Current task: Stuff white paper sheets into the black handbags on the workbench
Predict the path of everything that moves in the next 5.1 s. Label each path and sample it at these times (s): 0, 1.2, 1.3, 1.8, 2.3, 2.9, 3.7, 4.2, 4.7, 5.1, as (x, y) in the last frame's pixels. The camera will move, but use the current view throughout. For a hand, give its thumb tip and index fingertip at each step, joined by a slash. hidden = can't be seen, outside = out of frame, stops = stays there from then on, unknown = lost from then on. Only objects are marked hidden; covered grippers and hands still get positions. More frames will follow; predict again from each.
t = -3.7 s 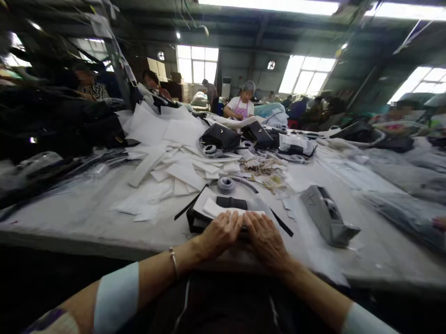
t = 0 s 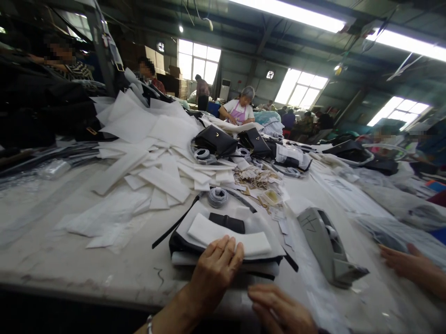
black handbag with white foam padding: (226, 238) (216, 238) stops
translucent white paper strip: (247, 283) (258, 235) (249, 262) (249, 278) (244, 251) (245, 243) (245, 248) (247, 247) (246, 247) (248, 251)
left hand: (237, 262)/(243, 248) (229, 271)/(239, 254) (230, 270)/(237, 254) (231, 268)/(238, 256) (229, 270)/(238, 255) (229, 269)/(238, 255) (233, 270)/(244, 258) (242, 272)/(246, 263) stops
right hand: (255, 307)/(243, 298) (256, 249)/(251, 244) (253, 286)/(243, 271) (270, 322)/(258, 316) outside (242, 235)/(241, 239) (252, 285)/(243, 284) (252, 293)/(243, 285) (251, 274)/(247, 277) (261, 328)/(248, 316)

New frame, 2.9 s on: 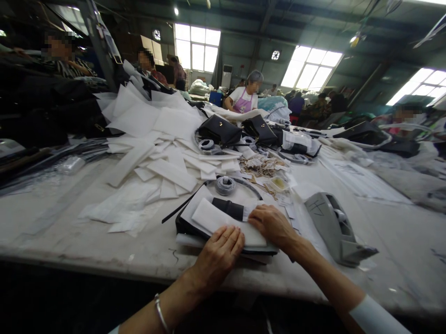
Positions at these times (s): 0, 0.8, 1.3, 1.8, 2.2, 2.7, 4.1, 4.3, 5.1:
translucent white paper strip: (252, 227) (260, 232) (265, 236) (261, 236) (259, 242) (259, 256) (258, 213) (262, 218) (266, 232)
left hand: (237, 249)/(245, 237) (241, 250)/(252, 239) (250, 251)/(254, 244) (252, 254)/(254, 243) (250, 252)/(254, 244) (249, 251)/(254, 243) (261, 260)/(258, 241) (261, 262)/(257, 241) (255, 259)/(260, 242)
right hand: (249, 219)/(248, 223) (259, 263)/(251, 261) (259, 269)/(251, 262) (258, 254)/(255, 256) (268, 299)/(256, 289) (265, 297)/(248, 294) (253, 222)/(254, 225) (252, 220)/(254, 220) (384, 242)/(381, 250)

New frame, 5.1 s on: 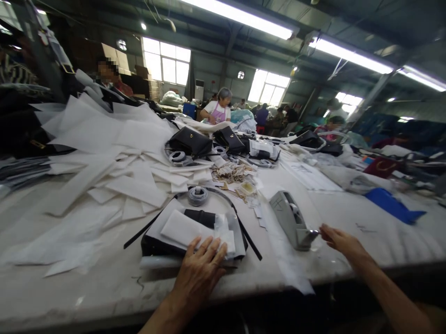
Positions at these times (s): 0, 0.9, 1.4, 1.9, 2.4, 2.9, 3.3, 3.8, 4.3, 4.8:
black handbag with white foam padding: (194, 234) (194, 234) (195, 236) (197, 236) (196, 238) (198, 238) (209, 237) (211, 239) (214, 238) (214, 239)
translucent white paper strip: (224, 234) (225, 234) (227, 240) (223, 234) (226, 241) (237, 233) stops
left hand: (226, 265)/(230, 247) (222, 263)/(229, 248) (224, 261)/(228, 247) (222, 262)/(228, 247) (223, 261)/(227, 246) (200, 260)/(206, 246) (175, 260)/(180, 235) (185, 290)/(190, 245) (183, 265)/(186, 260) (184, 264)/(190, 252)
right hand: (323, 225)/(323, 231) (315, 246)/(316, 254) (226, 236)/(225, 232) (218, 202)/(215, 191) (203, 197)/(202, 193) (199, 248)/(194, 231) (197, 260)/(193, 230) (199, 275)/(190, 234) (206, 264)/(187, 246) (204, 260)/(191, 245)

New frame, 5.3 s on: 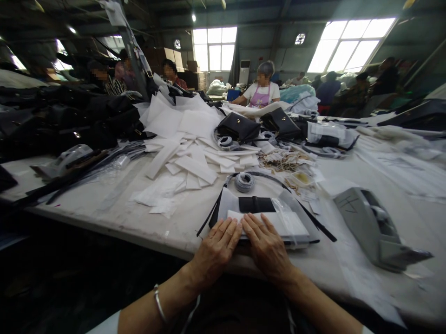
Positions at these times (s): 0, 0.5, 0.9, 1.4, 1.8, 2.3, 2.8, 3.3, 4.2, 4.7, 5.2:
black handbag with white foam padding: (259, 221) (258, 219) (258, 218) (255, 207) (248, 210) (247, 206) (246, 203) (240, 188) (248, 202) (245, 210) (241, 212)
translucent white paper strip: (286, 222) (286, 222) (286, 222) (284, 208) (281, 206) (277, 205) (275, 197) (257, 177) (271, 191) (270, 208) (270, 208)
translucent white paper strip: hidden hidden hidden (350, 247) (350, 247) (339, 237) (340, 244) (262, 208) (239, 238) (238, 185) (228, 181)
left hand: (233, 242)/(243, 226) (233, 242)/(242, 226) (231, 234)/(240, 222) (223, 220)/(235, 210) (215, 218)/(226, 210) (218, 220)/(225, 210) (215, 217)/(219, 204) (211, 209)/(209, 196) (218, 216)/(223, 202) (224, 227)/(233, 216) (226, 226)/(234, 217)
right hand: (254, 235)/(241, 221) (266, 235)/(245, 224) (240, 246)/(239, 220) (238, 219)/(235, 210) (270, 207)/(264, 202) (327, 209)/(327, 210) (321, 211)/(320, 215) (246, 211)/(247, 212) (237, 252)/(234, 230) (242, 186)/(247, 192) (228, 172)/(233, 176)

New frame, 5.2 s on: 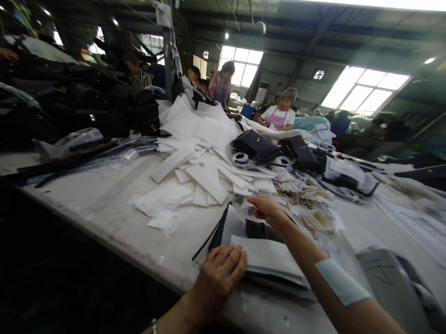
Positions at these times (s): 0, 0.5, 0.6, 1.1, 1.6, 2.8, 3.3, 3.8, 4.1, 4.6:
black handbag with white foam padding: (259, 254) (266, 254) (267, 254) (267, 256) (269, 254) (271, 263) (273, 264) (271, 261) (265, 258) (265, 261)
translucent white paper strip: (243, 206) (246, 239) (246, 241) (246, 256) (249, 257) (246, 262) (247, 242) (249, 241) (240, 237) (247, 242)
left hand: (239, 271)/(249, 257) (240, 268)/(247, 258) (239, 268)/(245, 255) (237, 269)/(246, 258) (238, 269)/(247, 256) (239, 266)/(247, 258) (242, 268)/(248, 260) (240, 274)/(251, 264) (238, 270)/(247, 267) (240, 272)/(248, 267)
right hand: (245, 196)/(249, 202) (248, 243)/(251, 247) (246, 253)/(249, 259) (241, 299)/(252, 312) (264, 276)/(256, 275) (250, 278)/(247, 276) (250, 272)/(243, 270) (249, 272)/(245, 275) (240, 240)/(239, 220) (259, 254)/(257, 230)

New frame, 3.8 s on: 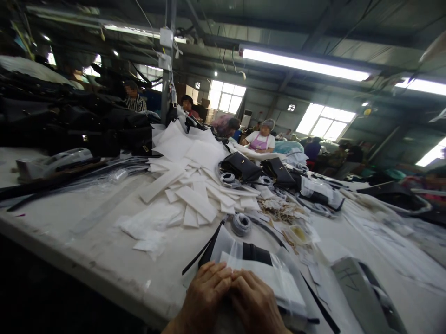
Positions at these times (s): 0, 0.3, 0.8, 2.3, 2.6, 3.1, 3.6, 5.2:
translucent white paper strip: (236, 258) (227, 255) (233, 261) (235, 264) (237, 266) (231, 260) (237, 264) (238, 267)
left hand: (226, 289)/(237, 280) (224, 286)/(233, 284) (227, 289)/(235, 284) (235, 285)/(234, 287) (232, 269)/(231, 283) (245, 303)/(248, 286) (239, 304)/(249, 287) (239, 299)/(249, 287)
right hand: (235, 288)/(232, 292) (228, 258)/(227, 238) (245, 272)/(243, 247) (238, 270)/(239, 281) (236, 264)/(240, 273) (236, 262)/(239, 263) (250, 279)/(248, 257) unknown

